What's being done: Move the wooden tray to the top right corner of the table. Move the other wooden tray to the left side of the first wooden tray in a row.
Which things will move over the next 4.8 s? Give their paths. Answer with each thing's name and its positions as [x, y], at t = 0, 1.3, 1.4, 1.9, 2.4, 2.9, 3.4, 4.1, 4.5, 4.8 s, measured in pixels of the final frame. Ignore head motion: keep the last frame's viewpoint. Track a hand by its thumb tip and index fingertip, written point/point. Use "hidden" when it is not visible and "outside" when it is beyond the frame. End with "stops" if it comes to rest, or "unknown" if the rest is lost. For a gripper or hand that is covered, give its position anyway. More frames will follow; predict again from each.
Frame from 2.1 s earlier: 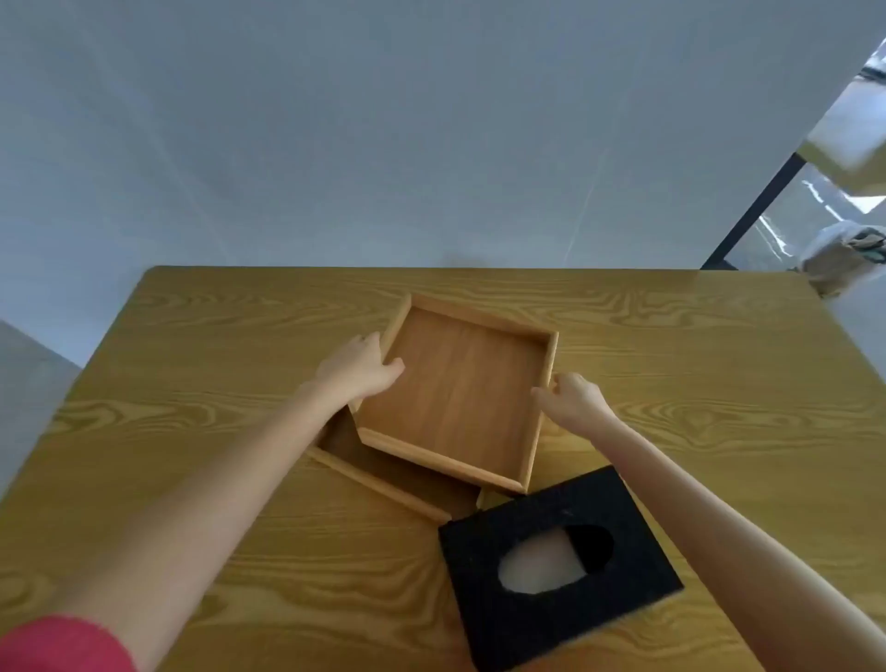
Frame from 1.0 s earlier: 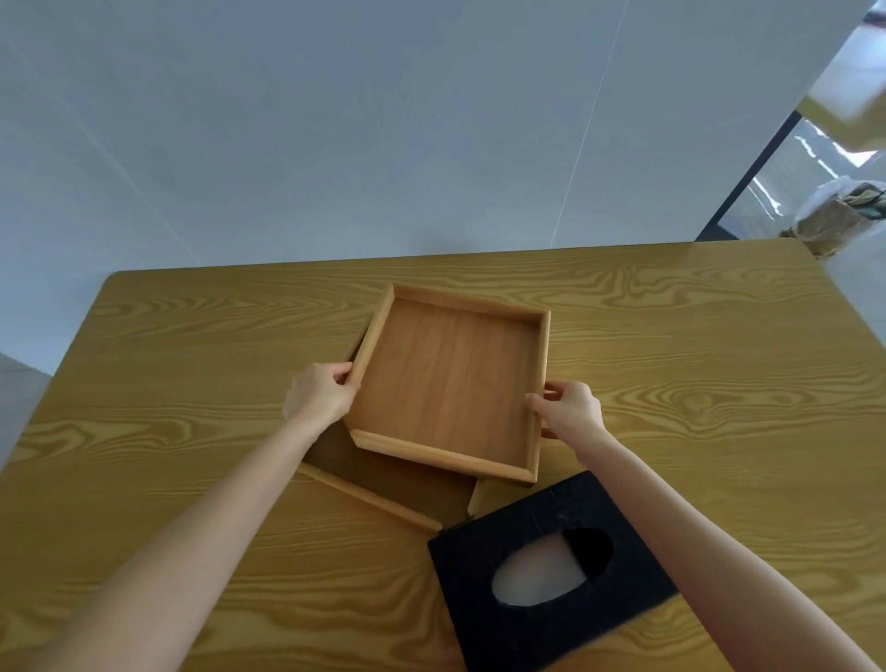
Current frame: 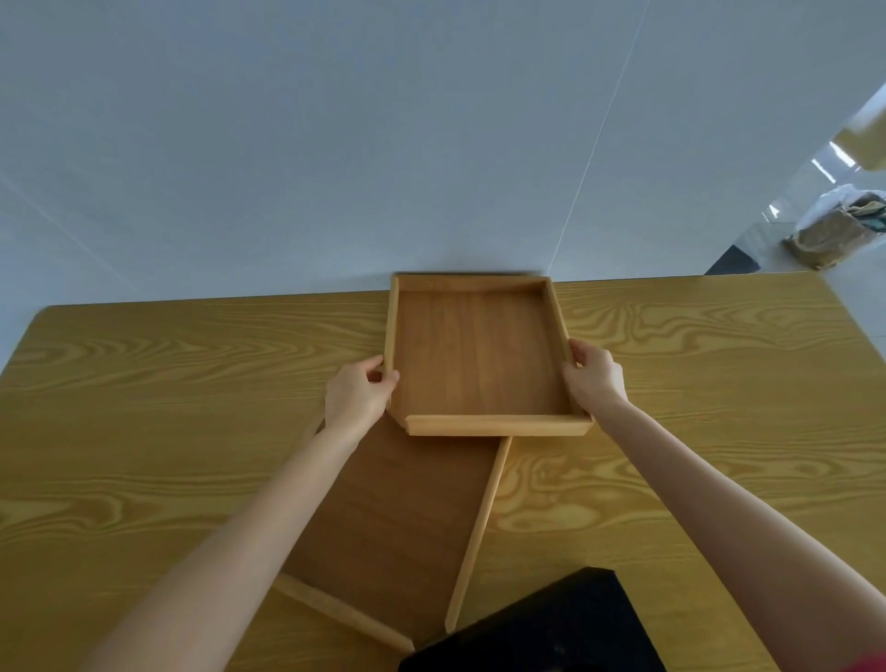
square wooden tray: [399, 513] [381, 501] [361, 512] [305, 560] [306, 558] [305, 548] [307, 540] [305, 461] [295, 464] [298, 448]
left hand: [396, 368]/[378, 351] [279, 454]/[284, 423] [260, 456]/[270, 424] [231, 464]/[254, 430] [247, 466]/[254, 429] [167, 602]/[121, 564] [159, 619]/[140, 575] [175, 485]/[167, 443] [253, 590]/[263, 513] [256, 553]/[266, 494]
right hand: [571, 361]/[572, 336] [477, 419]/[463, 402] [475, 418]/[462, 400] [472, 430]/[455, 416] [437, 448]/[419, 416] [382, 541]/[392, 503] [388, 551]/[390, 518] [363, 494]/[389, 466] [316, 573]/[314, 510] [320, 542]/[325, 490]

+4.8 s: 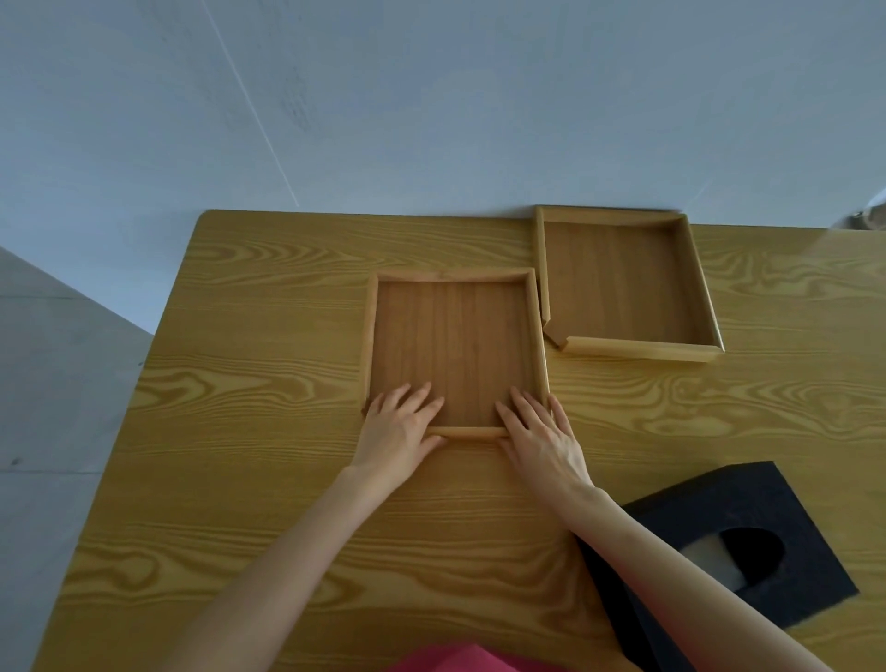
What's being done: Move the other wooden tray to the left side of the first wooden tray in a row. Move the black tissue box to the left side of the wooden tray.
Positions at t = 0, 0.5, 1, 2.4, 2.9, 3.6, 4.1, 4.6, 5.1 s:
square wooden tray: [453, 353] [454, 289] [458, 274] stops
black tissue box: [720, 564] [720, 564] [720, 564] [720, 564] [720, 564] [694, 557] [554, 519] [363, 474] [272, 397]
left hand: [444, 429]/[442, 385] [443, 358]/[444, 323] [445, 341]/[447, 307] [527, 395]/[507, 350] [623, 526]/[567, 469] [647, 577]/[597, 520] [489, 527]/[438, 476] [284, 466]/[245, 419] [201, 385]/[178, 347]
right hand: [499, 425]/[498, 385] [498, 352]/[493, 317] [501, 338]/[495, 302] [568, 381]/[571, 331] [740, 498]/[766, 437] [760, 524]/[781, 487] [621, 495]/[634, 471] [425, 466]/[447, 431] [330, 400]/[360, 352]

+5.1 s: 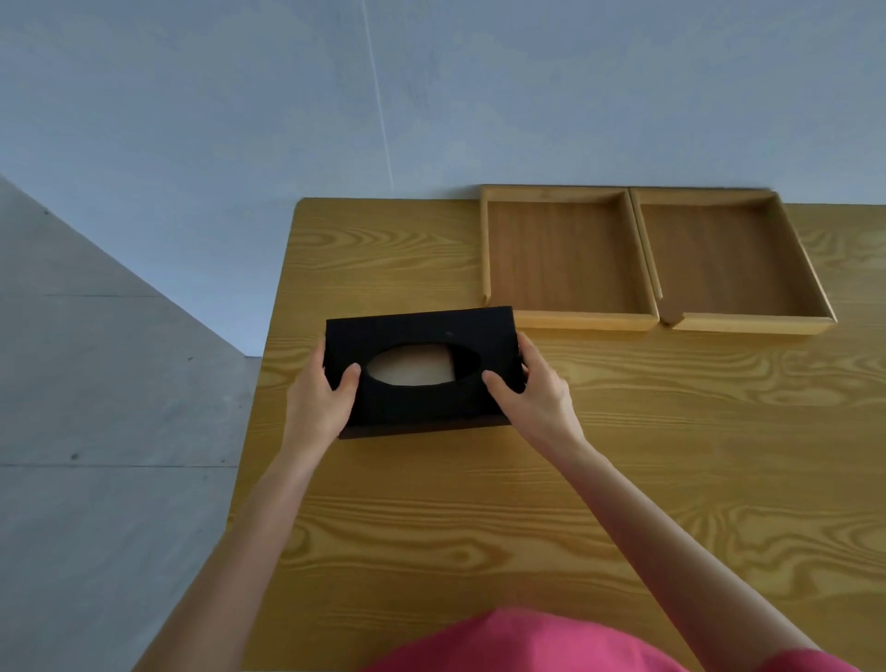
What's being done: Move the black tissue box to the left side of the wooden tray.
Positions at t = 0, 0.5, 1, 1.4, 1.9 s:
black tissue box: [422, 370] [380, 305] [374, 298] [370, 277] [358, 223]
left hand: [355, 359]/[324, 325] [318, 290]/[302, 261] [378, 330]/[345, 293] [375, 304]/[346, 290] [362, 252]/[334, 231]
right hand: [485, 371]/[504, 326] [431, 308]/[453, 268] [421, 348]/[423, 294] [425, 316]/[420, 275] [408, 253]/[401, 216]

